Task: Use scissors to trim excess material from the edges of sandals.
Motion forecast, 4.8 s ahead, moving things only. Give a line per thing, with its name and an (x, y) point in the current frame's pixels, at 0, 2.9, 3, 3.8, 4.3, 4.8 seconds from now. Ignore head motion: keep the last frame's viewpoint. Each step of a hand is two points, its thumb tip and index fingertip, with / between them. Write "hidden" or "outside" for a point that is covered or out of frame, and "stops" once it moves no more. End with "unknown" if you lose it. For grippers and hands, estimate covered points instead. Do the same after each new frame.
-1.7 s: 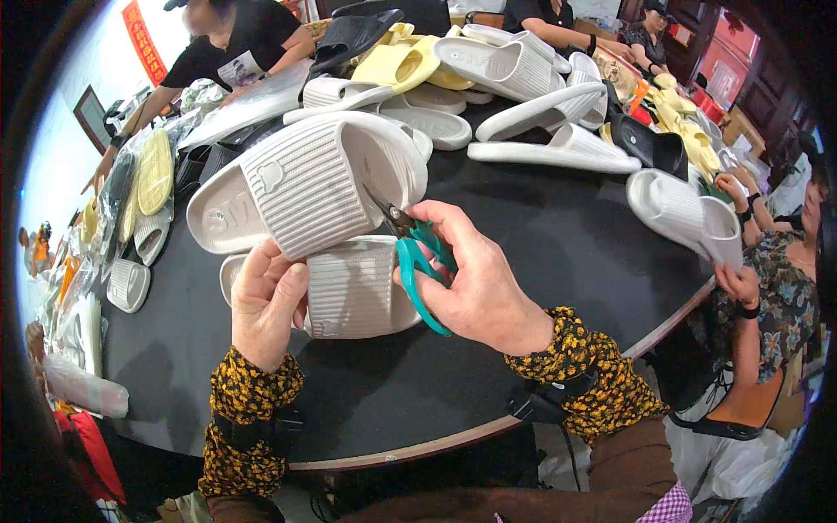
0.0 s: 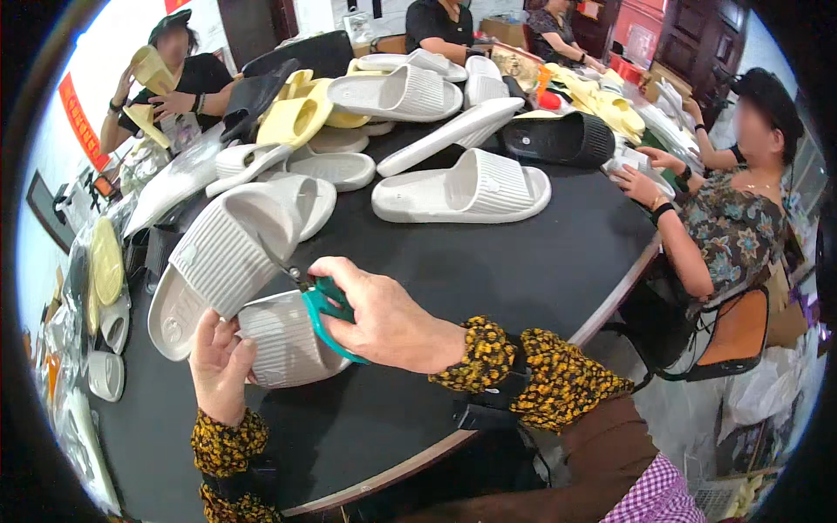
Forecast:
teal-handled scissors: (318, 298) (630, 241) (620, 224) (597, 273) (477, 246) (409, 316)
white ribbed sandal: (225, 265) (426, 119) (398, 110) (487, 152) stops
white ribbed sandal: (288, 340) hidden hidden (537, 177) stops
black ribbed sandal: hidden hidden hidden (169, 252) (169, 252) (217, 226)
left hand: (247, 342)/(219, 298) (413, 114)/(413, 115) (403, 105)/(402, 103) (452, 183)/(408, 149) (330, 250)/(308, 232) (209, 266)/(197, 263)
right hand: (321, 315)/(320, 271) (623, 276)/(612, 264) (628, 267)/(618, 249) (596, 291)/(577, 248) (481, 267)/(453, 235) (411, 330)/(393, 311)

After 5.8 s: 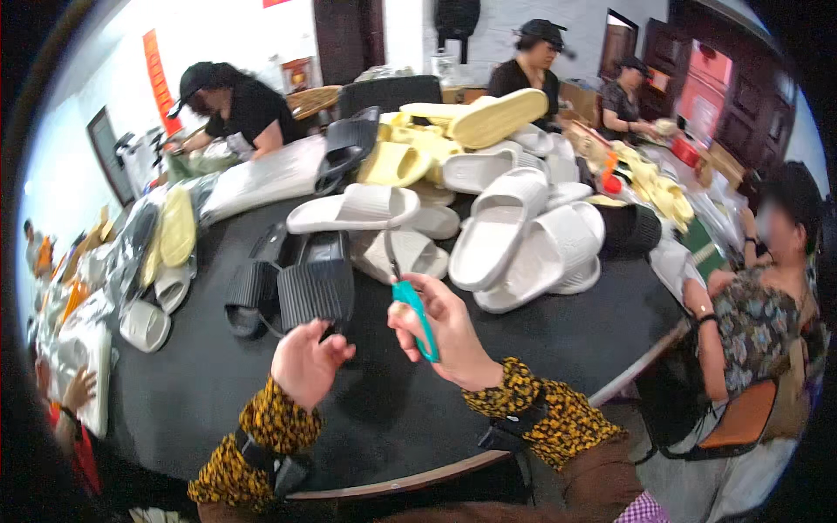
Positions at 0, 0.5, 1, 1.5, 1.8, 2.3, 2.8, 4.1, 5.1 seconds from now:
teal-handled scissors: (408, 301) (418, 297) (416, 320) (412, 328) (411, 326) (407, 321) (406, 318) (409, 328) (433, 342)
black ribbed sandal: (316, 285) (359, 315) (359, 315) (359, 315) (360, 316) (321, 325) (282, 298) (290, 276) (304, 289)
black ribbed sandal: (256, 285) (307, 279) (307, 279) (307, 279) (303, 362) (303, 413) (325, 366) (343, 333) (345, 359)
thin plastic tie: hidden hidden hidden hidden hidden (345, 372) (345, 303) (362, 275) (372, 309)
left hand: (310, 322)/(319, 324) (300, 341)/(305, 315) (279, 286)/(277, 258) (305, 315)/(314, 291) (319, 330)/(318, 312) (287, 349)/(278, 345) (282, 334)/(280, 314) (301, 327)/(287, 296) (289, 320)/(289, 300)
right hand: (397, 311)/(394, 281) (409, 302)/(408, 280) (404, 324)/(401, 302) (397, 331)/(397, 309) (398, 330)/(398, 308) (396, 331)/(395, 307) (397, 335)/(395, 308) (408, 337)/(408, 316) (438, 360)/(429, 334)

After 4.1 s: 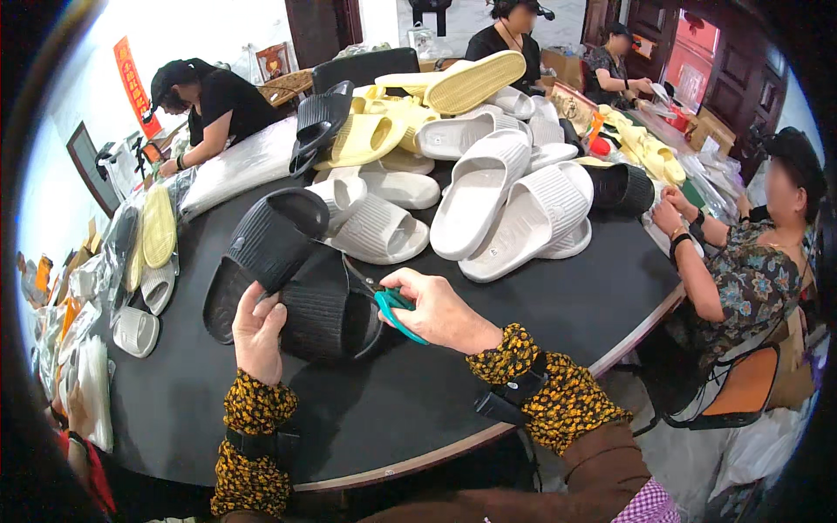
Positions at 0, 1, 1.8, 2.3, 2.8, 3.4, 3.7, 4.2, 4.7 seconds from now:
teal-handled scissors: (387, 301) (414, 313) (407, 313) (415, 289) (426, 280) (412, 286) (405, 280) (392, 288) (395, 290)
black ribbed sandal: (264, 258) (280, 270) (284, 269) (283, 262) (283, 262) (283, 262) (283, 262) (282, 264) (295, 306)
black ribbed sandal: (320, 311) (326, 338) (326, 338) (326, 338) (326, 338) (326, 338) (326, 338) (326, 338) (332, 382)
thin plastic tie: (336, 250) (350, 284) (345, 273) (248, 349) (189, 482) hidden hidden hidden hidden
left hand: (278, 308)/(263, 279) (267, 303)/(266, 283) (265, 301)/(267, 282) (211, 303)/(215, 286) (143, 453)/(141, 438) (170, 488)/(160, 483) (189, 346)/(187, 328) (301, 306)/(289, 264) (297, 358)/(270, 311)
right hand: (386, 310)/(385, 288) (420, 332)/(410, 305) (409, 328)/(405, 311) (407, 302)/(406, 281) (410, 290)/(407, 264) (400, 296)/(398, 271) (400, 293)/(400, 268) (389, 298)/(389, 274) (390, 298)/(389, 275)

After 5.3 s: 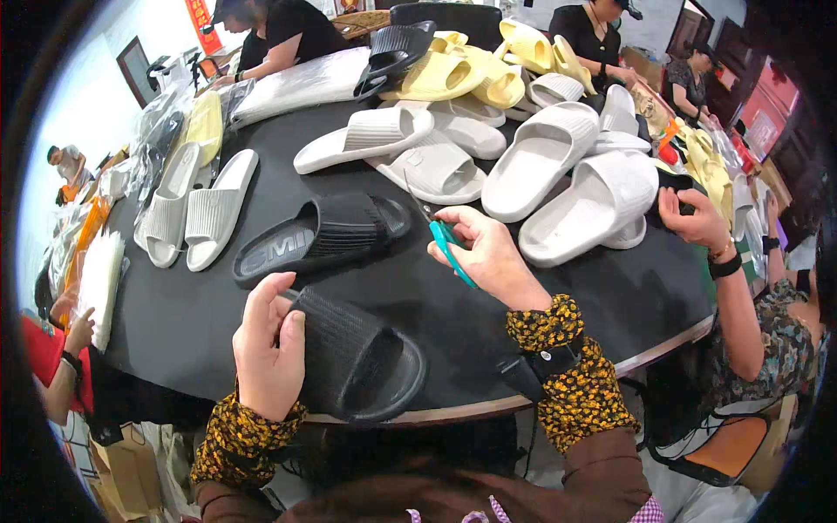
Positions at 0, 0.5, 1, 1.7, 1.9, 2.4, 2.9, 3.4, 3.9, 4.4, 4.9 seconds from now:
teal-handled scissors: (442, 238) (440, 241) (440, 237) (420, 273) (418, 269) (418, 265) (420, 265) (421, 263) (431, 247) stops
black ribbed sandal: (324, 235) (327, 232) (323, 199) (273, 178) (277, 179) (301, 177) (307, 179) (314, 181) (322, 179) (341, 184) (348, 188)
black ribbed sandal: (343, 353) (325, 300) (355, 257) (324, 234) (326, 235) (342, 247) (344, 252) (348, 256) (349, 258) (347, 271) (349, 276)
left hand: (292, 314)/(283, 272) (309, 259)/(303, 230) (343, 247)/(335, 207) (307, 236)/(275, 197) (306, 234)/(277, 194) (323, 248)/(299, 198) (328, 253)/(306, 196) (336, 258)/(314, 200) (334, 264)/(318, 202) (332, 276)/(330, 211) (329, 277)/(333, 212)
right hand: (431, 249)/(435, 219) (429, 251)/(432, 224) (430, 245)/(432, 217) (422, 292)/(419, 251) (422, 290)/(419, 251) (420, 283)/(420, 247) (421, 281)/(422, 251) (423, 277)/(425, 245) (427, 264)/(432, 228) stops

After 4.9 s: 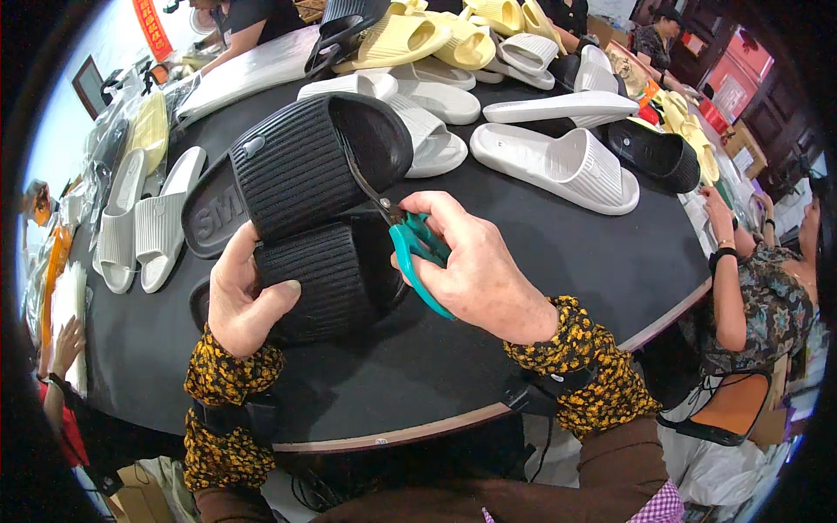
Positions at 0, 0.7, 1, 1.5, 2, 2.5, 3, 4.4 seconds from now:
teal-handled scissors: (407, 237) (414, 232) (417, 227) (419, 224) (427, 219) stops
left hand: (286, 288)/(282, 205) (290, 296)/(292, 211) (293, 300)/(296, 216) (295, 300)/(300, 217) (299, 304)/(300, 223) stops
right hand: (403, 253)/(411, 206) (413, 249)/(416, 203) (411, 247)/(419, 198) (417, 239)/(423, 196) (412, 240)/(423, 192) stops

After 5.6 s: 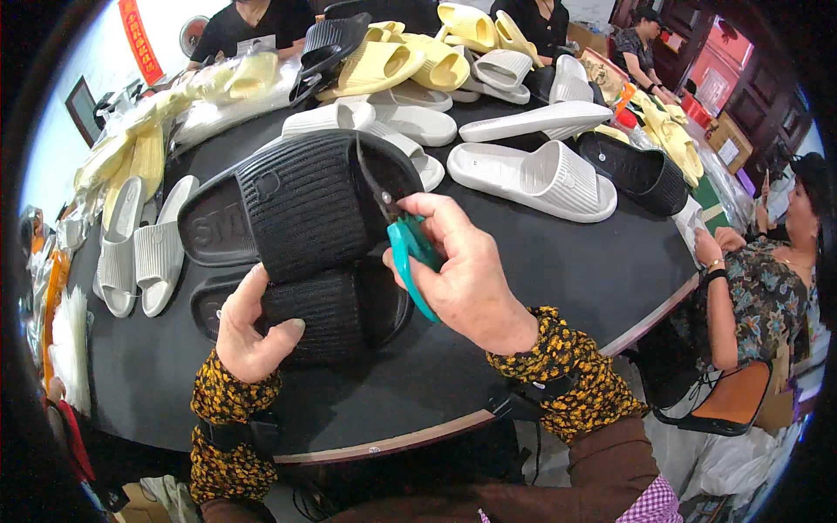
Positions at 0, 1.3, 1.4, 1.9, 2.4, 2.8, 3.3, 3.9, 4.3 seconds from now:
teal-handled scissors: (404, 237) (457, 187) (452, 184) (521, 160) (558, 158) (502, 176) (490, 178) (494, 183) (459, 201)
black ribbed sandal: (301, 203) (357, 197) (354, 196) (387, 166) (397, 146) (378, 240) (373, 240) (381, 247) (350, 255)
black ribbed sandal: (309, 311) (323, 304) (316, 311) (308, 323) (269, 326) (267, 367) (268, 353) (261, 340) (241, 334)
left hand: (293, 326)/(289, 253) (293, 307)/(268, 235) (289, 304)/(268, 245) (293, 340)/(305, 307) (253, 364)/(279, 350) (258, 350)/(267, 314) (255, 394)/(241, 317) (217, 337)/(227, 303) (202, 331)/(214, 294)
right hand: (398, 252)/(405, 208) (431, 195)/(443, 166) (433, 191)/(446, 163) (503, 154)/(513, 130) (547, 151)/(550, 127) (487, 188)/(490, 156) (471, 185)/(483, 157) (478, 193)/(476, 166) (442, 207)/(443, 178)

